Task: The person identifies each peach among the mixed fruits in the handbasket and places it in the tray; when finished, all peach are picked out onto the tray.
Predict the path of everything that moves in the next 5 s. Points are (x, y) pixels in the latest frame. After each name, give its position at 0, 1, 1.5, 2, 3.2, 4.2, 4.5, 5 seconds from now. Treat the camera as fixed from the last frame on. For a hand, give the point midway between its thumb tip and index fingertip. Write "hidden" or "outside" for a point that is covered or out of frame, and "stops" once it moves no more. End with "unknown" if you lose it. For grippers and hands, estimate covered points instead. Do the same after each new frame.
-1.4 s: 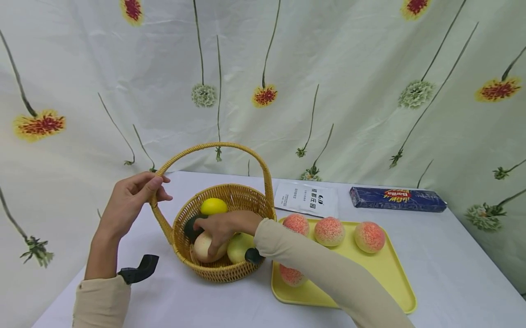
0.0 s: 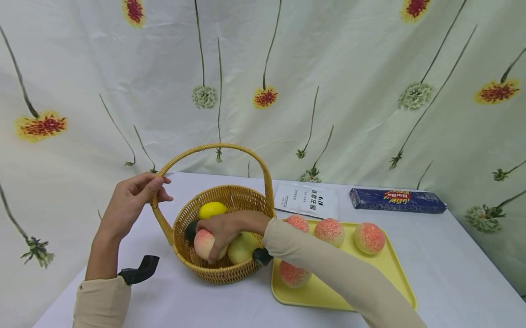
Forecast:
pink and cream peach: (210, 244) (211, 235) (217, 233) (221, 230) (229, 228) (239, 235) (245, 235) (253, 237)
right hand: (193, 247) (198, 236) (202, 235) (207, 230) (215, 227) (226, 234) (231, 235) (239, 236)

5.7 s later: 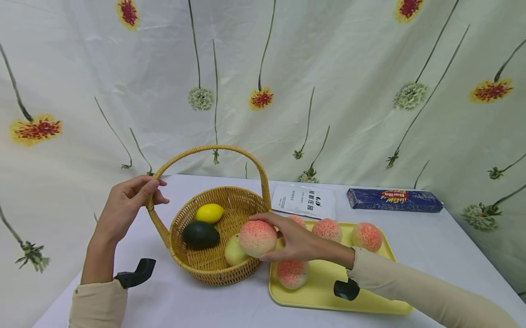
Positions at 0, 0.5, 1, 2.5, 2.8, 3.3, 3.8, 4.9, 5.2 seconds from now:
pink and cream peach: (258, 238) (264, 239) (271, 238) (299, 235) (306, 237) (313, 243) (318, 245) (328, 256) (332, 259)
right hand: (244, 237) (250, 238) (257, 237) (285, 233) (292, 234) (299, 240) (303, 242) (315, 254) (318, 257)

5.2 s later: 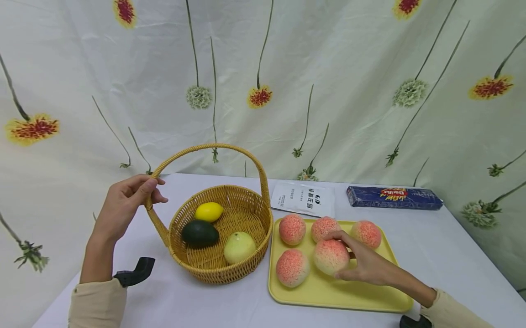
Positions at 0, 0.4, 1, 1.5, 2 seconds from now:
pink and cream peach: (331, 257) (333, 261) (331, 265) stops

